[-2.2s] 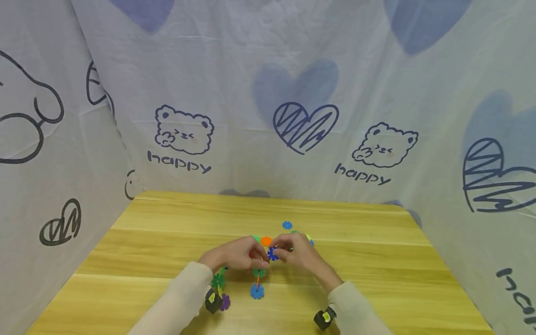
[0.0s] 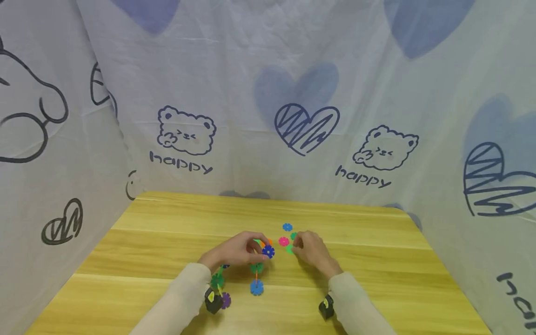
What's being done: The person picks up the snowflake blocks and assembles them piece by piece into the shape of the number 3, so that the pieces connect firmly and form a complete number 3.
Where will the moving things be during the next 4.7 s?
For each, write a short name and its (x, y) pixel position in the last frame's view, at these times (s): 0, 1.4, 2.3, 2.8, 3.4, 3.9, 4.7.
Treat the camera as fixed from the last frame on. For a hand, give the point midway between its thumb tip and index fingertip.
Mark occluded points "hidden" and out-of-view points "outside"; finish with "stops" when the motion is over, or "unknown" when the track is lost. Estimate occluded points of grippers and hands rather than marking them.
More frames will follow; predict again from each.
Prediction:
multicolored snowflake block assembly: (256, 268) (257, 271) (254, 273) (254, 276) (253, 278) (247, 279) (253, 273)
dark blue snowflake block: (268, 251) (268, 254) (268, 257) (267, 261) (267, 262) (260, 264) (264, 255)
light green snowflake block: (290, 248) (278, 245) (275, 250) (273, 255) (273, 255) (285, 244) (274, 254)
left hand: (268, 250) (267, 253) (266, 255) (266, 259) (266, 259) (257, 262) (263, 255)
right hand: (290, 244) (276, 240) (273, 246) (273, 249) (273, 249) (282, 239) (273, 249)

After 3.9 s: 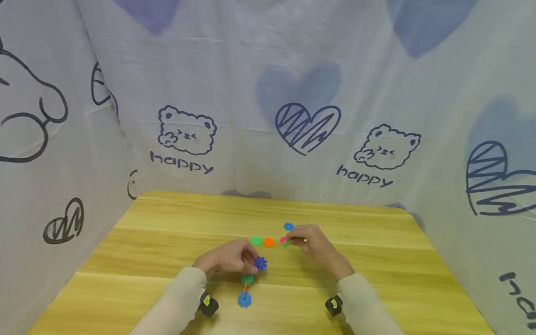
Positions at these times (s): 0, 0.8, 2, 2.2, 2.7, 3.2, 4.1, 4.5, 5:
multicolored snowflake block assembly: (247, 278) (253, 272) (245, 273) (245, 270) (246, 269) (246, 269) (247, 269) (247, 267) (240, 271)
dark blue snowflake block: (260, 263) (264, 254) (250, 254) (251, 252) (253, 253) (255, 254) (256, 254) (256, 253) (249, 255)
light green snowflake block: (286, 244) (274, 253) (259, 248) (261, 248) (261, 247) (262, 246) (264, 248) (265, 246) hidden
orange snowflake block: (268, 242) (268, 242) (268, 242) (267, 241) (274, 248) (280, 243) (274, 246) (273, 244) (264, 245)
left hand: (258, 262) (264, 255) (257, 250) (258, 247) (259, 242) (260, 245) (263, 245) (264, 242) (258, 244)
right hand: (283, 238) (274, 249) (269, 236) (264, 237) (270, 240) (276, 236) (271, 239) (270, 237) (266, 236)

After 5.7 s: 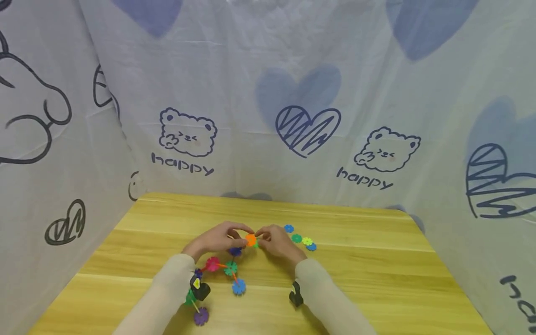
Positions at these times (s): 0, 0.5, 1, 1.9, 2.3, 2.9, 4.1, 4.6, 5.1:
multicolored snowflake block assembly: (231, 268) (227, 268) (231, 268) (241, 268) (241, 270) (242, 270) (256, 264) (262, 254) (265, 252)
dark blue snowflake block: (236, 250) (232, 250) (236, 250) (244, 250) (243, 251) (244, 251) (252, 246) (255, 237) (258, 234)
orange snowflake block: (251, 239) (247, 240) (250, 240) (256, 238) (256, 240) (257, 240) (258, 230) (257, 219) (264, 217)
light green snowflake block: (257, 245) (257, 243) (264, 243) (266, 239) (265, 240) (266, 241) (266, 228) (264, 217) (270, 212)
pink snowflake block: hidden hidden hidden hidden hidden hidden (285, 242) (286, 242) (286, 215)
left hand: (250, 235) (246, 234) (250, 234) (256, 233) (256, 235) (257, 235) (261, 226) (263, 216) (267, 211)
right hand: (256, 236) (254, 240) (262, 237) (264, 236) (264, 238) (265, 238) (280, 240) (281, 241) (283, 208)

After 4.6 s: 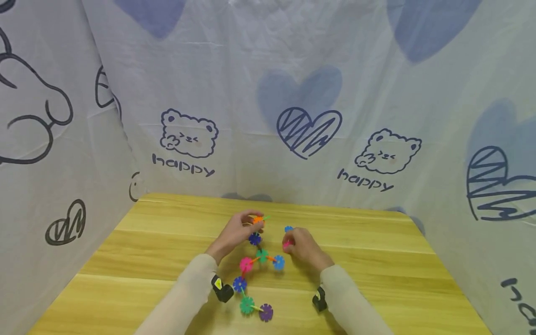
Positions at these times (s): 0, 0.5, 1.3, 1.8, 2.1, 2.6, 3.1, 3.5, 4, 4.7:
multicolored snowflake block assembly: (262, 256) (265, 253) (270, 252) (269, 253) (269, 255) (270, 256) (267, 257) (270, 262) stops
dark blue snowflake block: (255, 238) (259, 236) (263, 235) (262, 236) (260, 237) (260, 239) (255, 242) (257, 247) stops
orange snowflake block: (258, 221) (265, 219) (271, 219) (271, 220) (269, 220) (262, 220) (256, 222) (258, 228) (261, 230) (263, 230)
light green snowflake block: (265, 218) (271, 213) (278, 212) (278, 214) (276, 216) (272, 216) hidden hidden hidden hidden
pink snowflake block: (286, 244) (287, 216) (287, 208) (286, 210) (283, 212) (279, 211) (273, 212) (272, 214) stops
yellow snowflake block: (308, 243) (308, 243) (308, 243) (308, 243) (308, 243) (308, 243) (308, 243) (309, 242) (309, 240) (299, 218)
left hand: (263, 217) (268, 212) (272, 210) (271, 211) (270, 212) (274, 210) (269, 209) (269, 212) stops
right hand: (281, 242) (283, 209) (283, 202) (281, 205) (279, 206) (277, 205) (296, 212) (298, 234) (303, 238) (294, 213)

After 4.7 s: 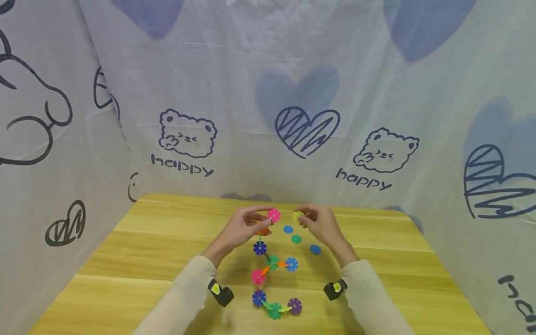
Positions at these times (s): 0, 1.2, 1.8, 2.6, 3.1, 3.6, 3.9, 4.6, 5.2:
orange snowflake block: (262, 230) (262, 233) (259, 234) (251, 235) (251, 235) (252, 234) (253, 234) (256, 236) (257, 239)
pink snowflake block: (274, 215) (273, 219) (270, 218) (262, 217) (261, 218) (261, 217) (262, 219) (266, 219) (268, 222)
yellow snowflake block: (298, 217) (283, 219) (280, 220) (271, 218) (271, 217) (271, 217) (273, 218) (276, 221) (277, 223)
light blue snowflake block: (315, 249) (315, 249) (315, 249) (315, 249) (314, 248) (315, 248) (314, 236) (290, 224) (285, 225)
right hand: (293, 213) (280, 217) (277, 218) (308, 237) (309, 244) (311, 242) (309, 231) (289, 216) (281, 217)

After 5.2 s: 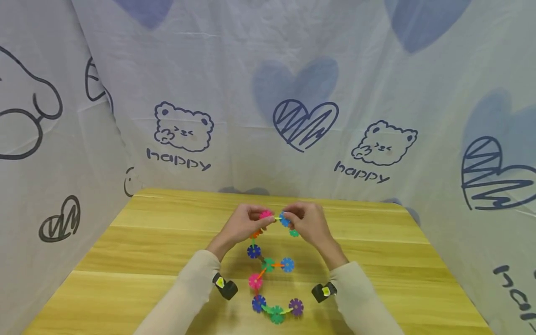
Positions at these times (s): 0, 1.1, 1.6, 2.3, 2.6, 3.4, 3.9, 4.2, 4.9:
dark blue snowflake block: (254, 251) (251, 256) (252, 256) (253, 256) (253, 256) (255, 256) (255, 258) (257, 262) (257, 262)
light green snowflake block: (255, 241) (249, 247) (251, 247) (251, 247) (252, 247) (253, 247) (253, 248) (255, 251) (255, 253)
teal green snowflake block: (294, 233) (294, 233) (295, 230) (297, 233) (298, 224) (290, 221) stops
right hand: (280, 211) (293, 223) (290, 228) (293, 229) (294, 220) (288, 220) (287, 220) (286, 220) (282, 224)

